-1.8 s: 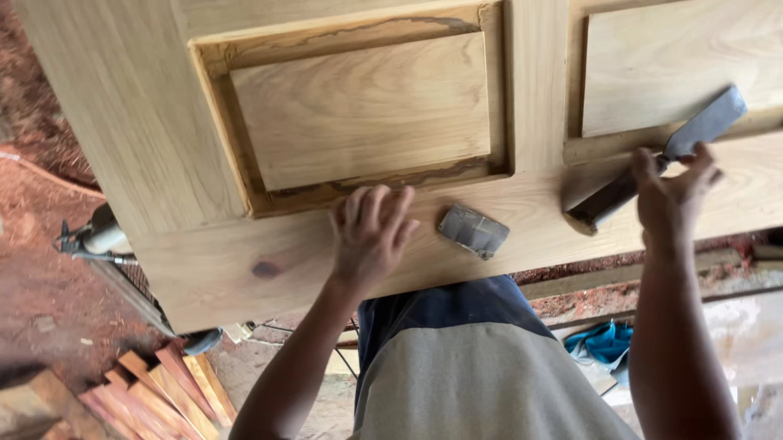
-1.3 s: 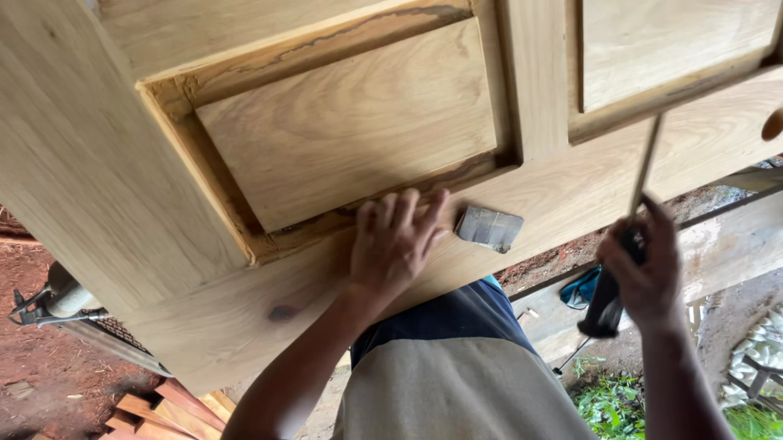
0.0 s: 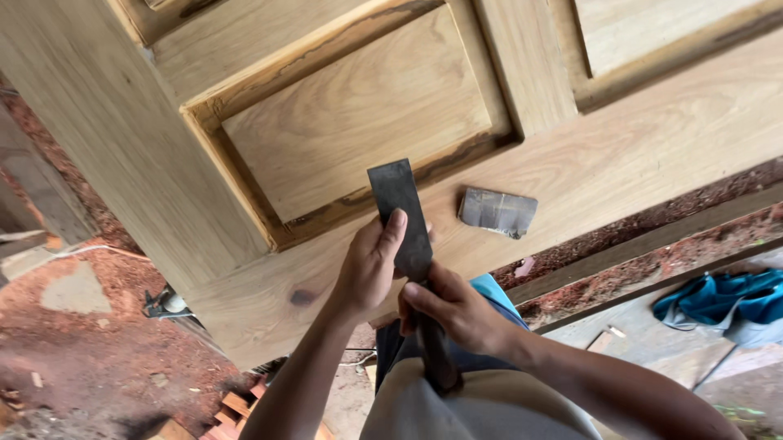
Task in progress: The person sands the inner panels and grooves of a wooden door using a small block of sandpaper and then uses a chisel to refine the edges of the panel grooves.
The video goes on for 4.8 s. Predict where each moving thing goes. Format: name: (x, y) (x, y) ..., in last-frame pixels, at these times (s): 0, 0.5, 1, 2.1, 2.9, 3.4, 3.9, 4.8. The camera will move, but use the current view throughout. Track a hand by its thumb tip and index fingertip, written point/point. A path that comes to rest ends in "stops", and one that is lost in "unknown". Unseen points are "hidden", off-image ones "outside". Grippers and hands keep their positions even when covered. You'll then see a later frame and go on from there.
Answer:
wide chisel with dark wooden handle: (416, 271) (496, 254) (406, 277) (423, 264) (406, 275) (409, 274) (591, 227) (448, 297)
left hand: (396, 210)/(415, 224) (425, 208)/(428, 178) (387, 209)/(408, 195) (394, 206)/(414, 182) (388, 207)/(408, 191) (393, 207)/(413, 191) (403, 217)/(401, 179) (396, 284)/(399, 253)
right hand: (410, 289)/(402, 284) (480, 254)/(488, 253) (392, 275)/(396, 284) (413, 260)/(417, 271) (396, 268)/(396, 287) (405, 263)/(408, 279) (584, 228)/(586, 244) (458, 299)/(448, 290)

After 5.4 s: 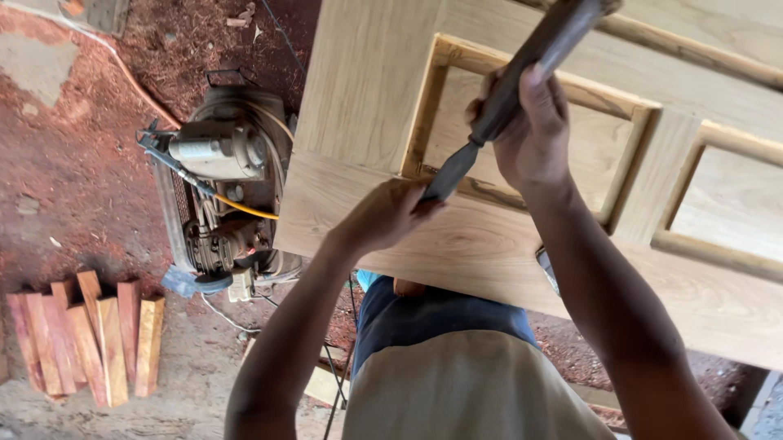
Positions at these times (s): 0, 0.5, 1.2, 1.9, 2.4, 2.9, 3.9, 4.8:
wide chisel with dark wooden handle: (502, 110) (450, 69) (418, 80) (400, 84) (383, 88) stops
left hand: (438, 205)/(433, 204) (374, 177)/(377, 169) (385, 164)/(385, 165) (383, 165)/(379, 168) (382, 169)/(377, 174) (384, 164)/(383, 168) (388, 173)/(381, 184) (395, 173)/(388, 183)
right hand: (534, 71)/(510, 77) outside/(461, 26) (416, 4)/(425, 37) (386, 26)/(396, 46) (357, 44)/(369, 53) unknown

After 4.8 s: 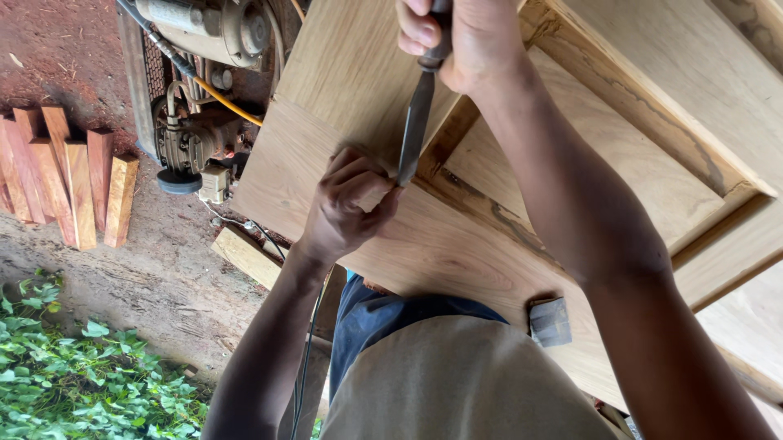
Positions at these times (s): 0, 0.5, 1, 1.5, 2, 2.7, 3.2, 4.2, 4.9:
wide chisel with dark wooden handle: (432, 59) (476, 80) (410, 57) (710, 317) (780, 369) (710, 346) stops
small folded gray sandpaper block: (549, 321) (549, 321) (549, 321) (549, 321) (549, 321) (541, 312) (478, 245) (406, 192) (437, 217)
left hand: (402, 183)/(387, 195) (396, 178)/(387, 189) (407, 199)/(391, 204) (450, 229)/(456, 199) (434, 212)/(433, 188) (432, 221)/(442, 212) (443, 17)/outside (467, 26)/outside (471, 26)/outside
right hand: outside/(425, 10) outside/(500, 20) outside/(392, 9) (658, 296)/(685, 283) (710, 365)/(720, 340) (527, 335)/(563, 321) (467, 247)/(474, 230) (424, 212)/(409, 192) (431, 211)/(422, 193)

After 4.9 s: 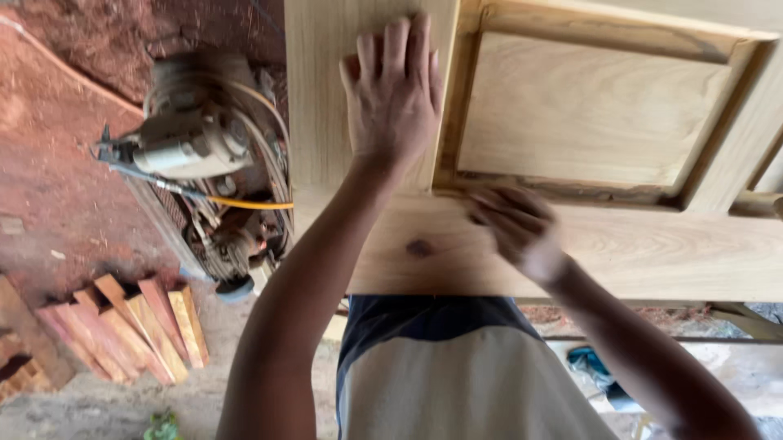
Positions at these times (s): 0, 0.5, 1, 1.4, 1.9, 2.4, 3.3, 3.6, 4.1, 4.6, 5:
small folded gray sandpaper block: (483, 213) (501, 206) (462, 202) (448, 190) (450, 189) (464, 202) (490, 200) (486, 195) (492, 187) (496, 189) (444, 187)
right hand: (477, 212)/(461, 200) (485, 212)/(470, 199) (467, 193)/(450, 198) (457, 192)/(441, 192) (454, 196)/(438, 188) (466, 194)/(454, 200) (493, 194)/(468, 198) (498, 187)/(464, 185) (486, 187)/(466, 189) (486, 189)/(472, 187) (463, 184)/(450, 189)

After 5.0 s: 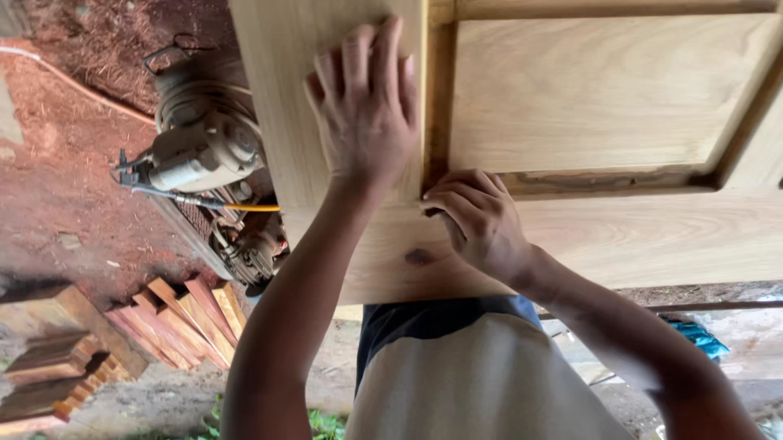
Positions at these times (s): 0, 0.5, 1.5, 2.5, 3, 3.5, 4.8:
small folded gray sandpaper block: (436, 208) (512, 212) (571, 207) (563, 207) (461, 213) (573, 206) (505, 221)
right hand: (453, 208)/(440, 212) (519, 207)/(498, 209) (574, 196)/(544, 202) (553, 201)/(518, 203) (504, 211)/(474, 209) (576, 206)/(549, 203) (505, 222)/(477, 212)

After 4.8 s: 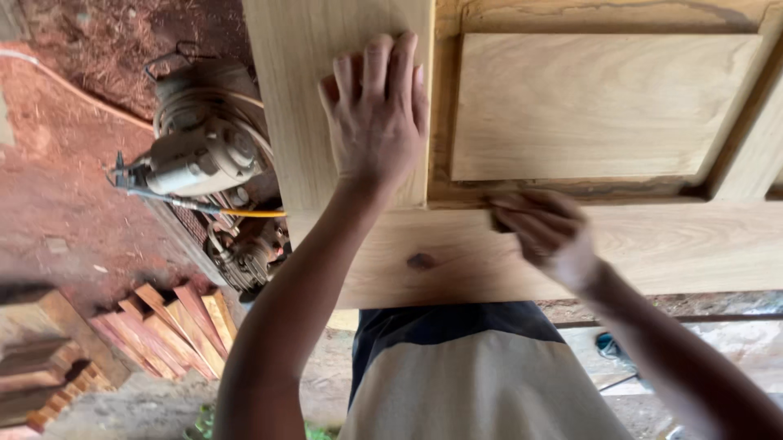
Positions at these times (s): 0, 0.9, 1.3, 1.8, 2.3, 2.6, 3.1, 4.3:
small folded gray sandpaper block: (505, 219) (444, 192) (434, 195) (481, 201) (575, 210) (485, 202) (519, 212) (561, 205)
left hand: (420, 65)/(411, 30) (420, 64)/(415, 35) (428, 65)/(418, 37) (425, 58)/(417, 37) (430, 58)/(422, 38) (431, 60)/(424, 40) (423, 69)/(420, 47) (450, 128)/(449, 113)
right hand: (506, 219)/(478, 209) (452, 188)/(443, 184) (463, 199)/(430, 191) (489, 225)/(451, 213) (574, 230)/(550, 218) (477, 230)/(454, 207) (516, 236)/(503, 218) (555, 219)/(536, 205)

